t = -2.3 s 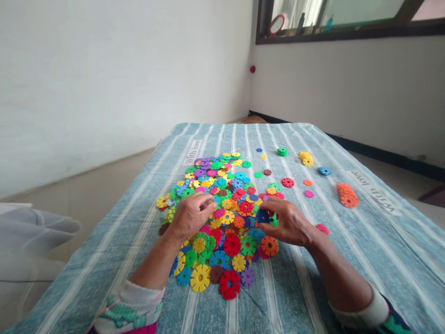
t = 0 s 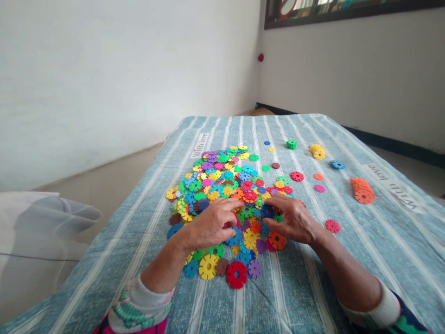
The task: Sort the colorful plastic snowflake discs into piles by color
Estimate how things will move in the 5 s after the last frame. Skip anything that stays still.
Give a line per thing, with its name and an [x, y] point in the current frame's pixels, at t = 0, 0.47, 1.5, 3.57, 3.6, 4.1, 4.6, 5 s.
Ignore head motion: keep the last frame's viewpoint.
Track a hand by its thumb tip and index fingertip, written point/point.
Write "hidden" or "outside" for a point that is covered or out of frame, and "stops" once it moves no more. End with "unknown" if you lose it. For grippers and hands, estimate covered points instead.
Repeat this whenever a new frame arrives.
small stack of blue snowflake discs: [268, 212] [263, 214] [249, 209] [333, 158] [333, 158] [336, 160] [335, 170] [335, 170]
left hand: [233, 231]/[236, 233] [238, 215]/[234, 220] [248, 209]/[243, 206] unknown
right hand: [267, 218]/[266, 214] [263, 221]/[260, 214] [244, 218]/[244, 207] [322, 161]/[329, 158] [322, 162]/[329, 158] [328, 165]/[329, 159] [332, 163]/[337, 159] [311, 172]/[309, 169]

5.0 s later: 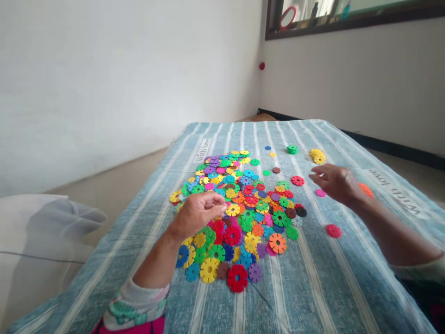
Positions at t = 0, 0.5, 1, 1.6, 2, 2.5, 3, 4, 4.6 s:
small stack of blue snowflake discs: hidden hidden hidden hidden hidden [271, 199] [281, 193] [275, 218] [279, 205]
left hand: [227, 207]/[225, 206] [207, 193]/[206, 195] [197, 193]/[196, 198] [193, 190]/[192, 195] [198, 190]/[198, 193] [240, 214]/[236, 197] [264, 253]/[272, 239] [238, 213]/[242, 211] [268, 242]/[264, 225]
right hand: [312, 176]/[310, 174] [184, 264]/[195, 258] [180, 264]/[185, 262] [170, 254]/[174, 255] [179, 250]/[182, 250] [268, 199]/[264, 197] [275, 194]/[274, 193] [274, 224]/[264, 216] [278, 214]/[267, 191]

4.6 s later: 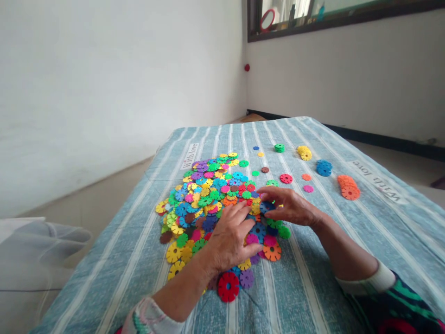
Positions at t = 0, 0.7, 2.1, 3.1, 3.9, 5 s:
small stack of blue snowflake discs: [268, 207] [260, 207] [248, 211] [246, 209] [244, 205] [324, 165]
left hand: [259, 246]/[255, 229] [246, 224]/[248, 210] [245, 217]/[240, 201] [238, 219]/[236, 194] [241, 211]/[232, 195] [234, 212]/[230, 202]
right hand: [267, 216]/[255, 194] [260, 218]/[253, 183] [246, 220]/[240, 195] [245, 217]/[242, 197] [240, 213]/[238, 207] [319, 171]/[320, 167]

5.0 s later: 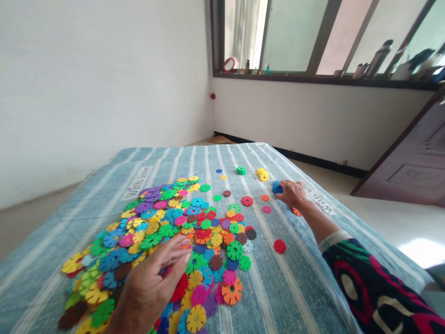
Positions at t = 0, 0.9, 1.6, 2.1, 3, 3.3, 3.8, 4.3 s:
red snowflake discs: hidden [177, 297] [177, 297] [177, 297] [179, 296] [180, 293] [182, 287] [217, 249]
left hand: [188, 255]/[186, 243] [176, 254]/[177, 245] [151, 262]/[155, 253] [155, 268]/[159, 258] [182, 305]/[185, 289] [180, 279]/[170, 289] [194, 279]/[181, 302] [154, 295]/[151, 287]
right hand: [278, 193]/[279, 189] [271, 199]/[275, 193] [212, 266]/[215, 268] [194, 310]/[197, 297] [202, 293]/[210, 285] [202, 287]/[209, 283] [192, 296]/[186, 278] [218, 253]/[215, 239]

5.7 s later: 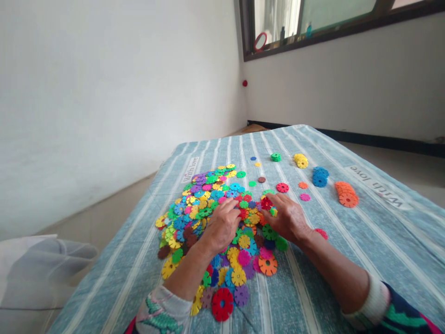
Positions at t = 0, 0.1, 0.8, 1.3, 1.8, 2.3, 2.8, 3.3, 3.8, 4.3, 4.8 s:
red snowflake discs: [266, 203] [264, 204] [248, 218] [249, 218] [277, 188] [279, 184] stops
left hand: [238, 217]/[242, 217] [236, 213]/[241, 216] [247, 213]/[249, 216] [251, 218]/[250, 217] [247, 214]/[246, 213] [248, 217]/[247, 215] [248, 217]/[246, 215] [248, 216]/[246, 215] [249, 218]/[247, 217] [248, 219]/[248, 218] [248, 222]/[250, 223]
right hand: [264, 208]/[264, 202] [262, 209]/[263, 202] [247, 225]/[247, 214] [246, 227]/[247, 212] [274, 194]/[277, 191] [276, 187]/[283, 187] [276, 188]/[282, 186] [277, 188]/[283, 186] [277, 184]/[281, 183] [276, 184]/[281, 182] [276, 186]/[282, 185]

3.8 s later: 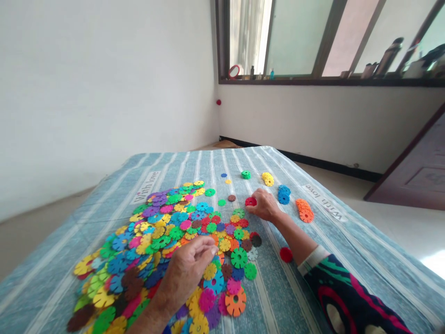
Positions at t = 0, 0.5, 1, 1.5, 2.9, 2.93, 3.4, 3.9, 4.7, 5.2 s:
left hand: [219, 249]/[216, 247] [218, 250]/[217, 248] [217, 254]/[219, 254] [219, 266]/[225, 264] [216, 266]/[223, 269] [216, 266]/[223, 270] [216, 267]/[225, 268] [216, 265]/[225, 266] [216, 265]/[224, 266] [214, 264]/[225, 260]
right hand: [249, 206]/[253, 204] [248, 205]/[252, 203] [248, 207]/[254, 206] [248, 206]/[251, 203] [243, 174]/[248, 175] [242, 174]/[248, 174] [242, 177]/[245, 175] [240, 175]/[243, 174] [242, 181]/[241, 175] [242, 182]/[241, 179]

